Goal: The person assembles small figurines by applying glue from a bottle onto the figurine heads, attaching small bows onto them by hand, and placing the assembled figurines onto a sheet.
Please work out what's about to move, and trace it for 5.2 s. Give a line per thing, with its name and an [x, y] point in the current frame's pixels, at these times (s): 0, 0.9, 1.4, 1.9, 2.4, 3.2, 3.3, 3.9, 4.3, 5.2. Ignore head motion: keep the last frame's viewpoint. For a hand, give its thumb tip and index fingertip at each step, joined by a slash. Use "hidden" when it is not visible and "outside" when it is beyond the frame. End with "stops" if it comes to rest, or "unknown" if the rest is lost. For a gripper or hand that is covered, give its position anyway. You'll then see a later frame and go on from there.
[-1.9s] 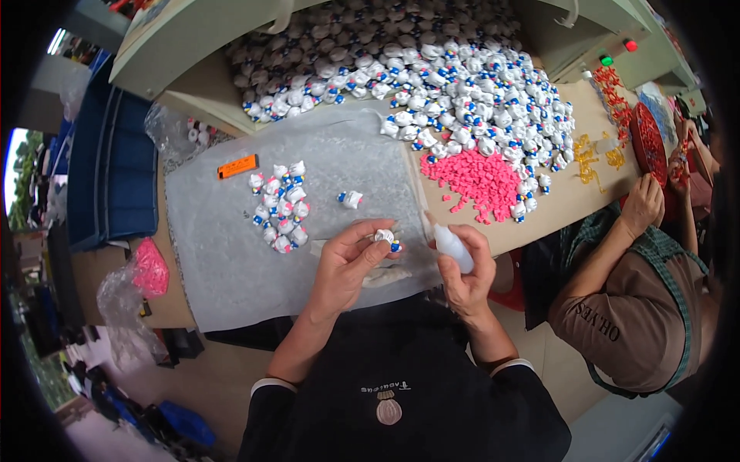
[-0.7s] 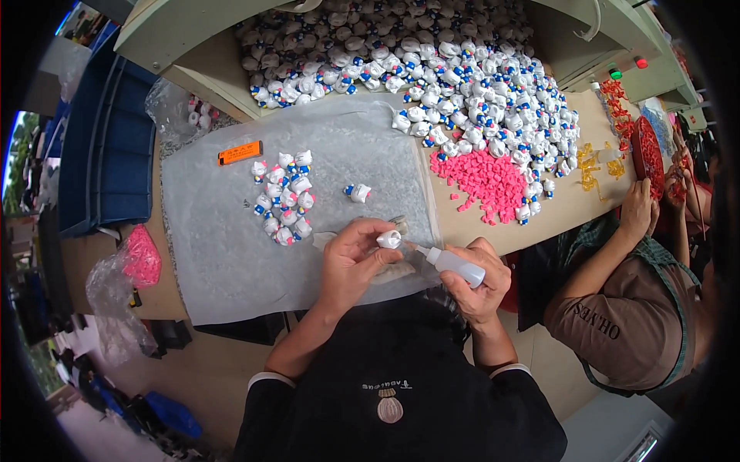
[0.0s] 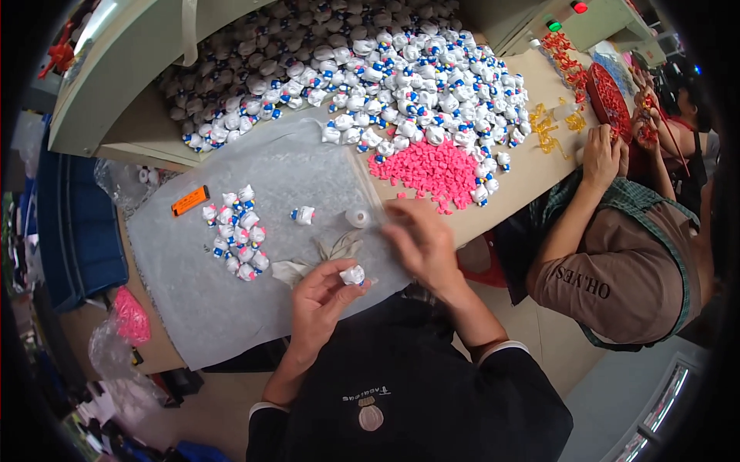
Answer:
translucent glue bottle: [361, 217] [361, 217] [361, 217] [361, 217] [361, 219] [343, 240] [310, 247] [401, 274] [396, 274] [394, 242]
white and blue figurine: [353, 276] [367, 270] [370, 276] [361, 270] [286, 234] [269, 242] stops
white and blue figurine: hidden hidden hidden hidden hidden [259, 147] [226, 189] [329, 265] [334, 265] [336, 266]
left hand: [358, 285]/[351, 260] [379, 279]/[366, 262] [375, 283]/[367, 263] [365, 281]/[363, 257] [298, 230]/[280, 216] [251, 140]/[265, 128] [213, 181]/[228, 164] [336, 277]/[324, 251] [341, 276]/[329, 255] [342, 276]/[331, 256]
right hand: [389, 228]/[392, 205] [390, 269]/[384, 259] [392, 274]/[391, 259] [382, 277]/[378, 266] [358, 237]/[369, 203] [336, 255]/[332, 230] [313, 260]/[312, 238] [387, 282]/[391, 252] [385, 283]/[388, 255] [386, 257]/[391, 223]

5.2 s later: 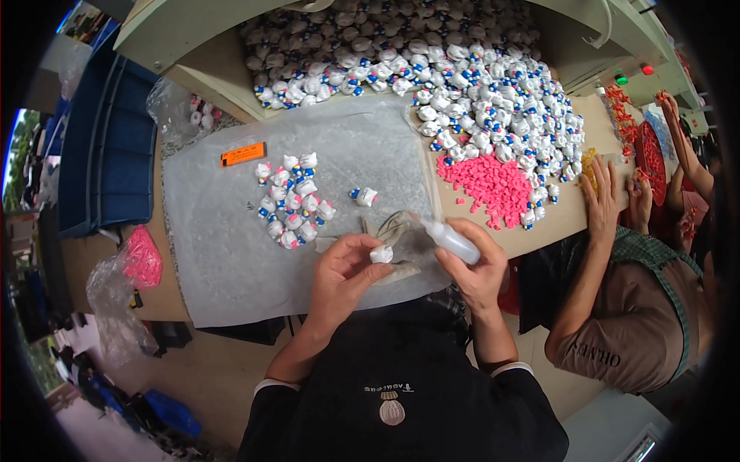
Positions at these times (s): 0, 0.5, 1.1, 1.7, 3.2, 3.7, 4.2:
translucent glue bottle: [453, 241] [401, 197] [401, 197] [401, 197] [401, 197] [430, 208] [389, 264]
white and blue figurine: [382, 254] [401, 270] [412, 259] [417, 269] [354, 216] hidden hidden
small pink bow: hidden hidden [457, 222] [416, 261] hidden hidden hidden
left hand: [386, 266]/[379, 243] [404, 283]/[398, 260] [413, 271]/[410, 249] [416, 280]/[420, 258] [360, 225]/[355, 205] [344, 193]/[337, 174] [323, 197]/[317, 179]
right hand: [433, 256]/[446, 224] [434, 221]/[444, 202] [464, 228]/[468, 220] [434, 273]/[433, 265] [417, 243]/[427, 228] [421, 223]/[433, 201] [383, 278]/[379, 256]

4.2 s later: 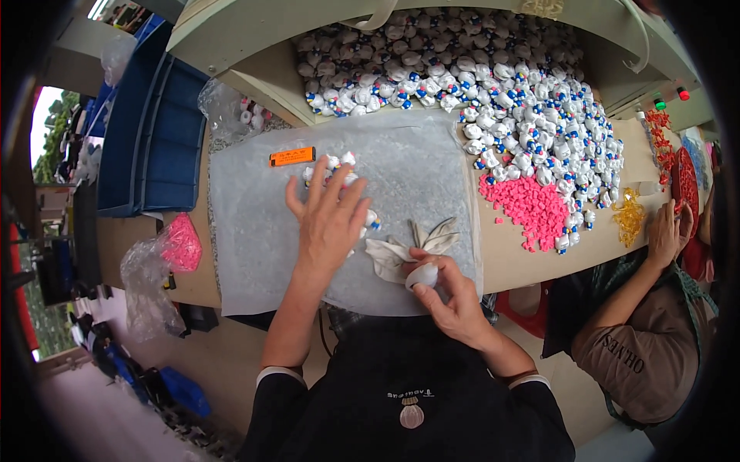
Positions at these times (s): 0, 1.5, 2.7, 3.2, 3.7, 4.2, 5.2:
translucent glue bottle: [423, 276] [456, 262] [484, 284] [487, 283] [488, 281] [492, 244] [441, 185]
stained white cloth: [408, 253] [408, 253] [408, 253] [408, 253] [408, 253] [408, 253] [430, 249]
left hand: [366, 205]/[362, 187] [448, 175]/[449, 155] [427, 265]/[427, 235] [432, 264]/[432, 234] [430, 262]/[429, 233] [429, 264]/[427, 236] [426, 275]/[420, 254]
right hand: [417, 288]/[414, 267] [445, 268]/[454, 249] [462, 291]/[479, 262] [464, 288]/[479, 261] [467, 285]/[482, 260] [475, 251]/[488, 225] [446, 264]/[459, 252]

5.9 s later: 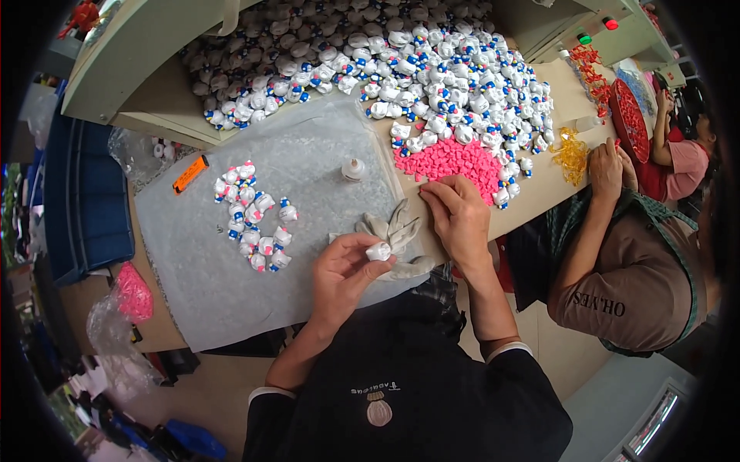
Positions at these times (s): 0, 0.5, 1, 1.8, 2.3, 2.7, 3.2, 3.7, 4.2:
translucent glue bottle: [353, 170] [353, 170] [353, 170] [357, 171] [426, 217] [438, 193] [451, 200] [412, 223] [424, 258]
white and blue figurine: [378, 252] [384, 250] [381, 251] [316, 213] [319, 228] stops
white and blue figurine: hidden hidden hidden hidden hidden [387, 159] [388, 168] [362, 231] [362, 238]
left hand: [385, 264]/[376, 240] [386, 263]/[383, 240] [384, 264]/[382, 238] [326, 216]/[315, 199] [372, 120]/[372, 105] [364, 158]/[362, 140] [390, 178]/[387, 165] [370, 243]/[364, 210] [364, 251]/[359, 227]
right hand: [433, 197]/[432, 190] [403, 253]/[405, 240] [399, 258]/[397, 247] [361, 191]/[365, 160] [407, 223]/[424, 200] [422, 199]/[429, 175] [433, 201]/[441, 179] [392, 232]/[406, 203] [409, 266]/[417, 237]

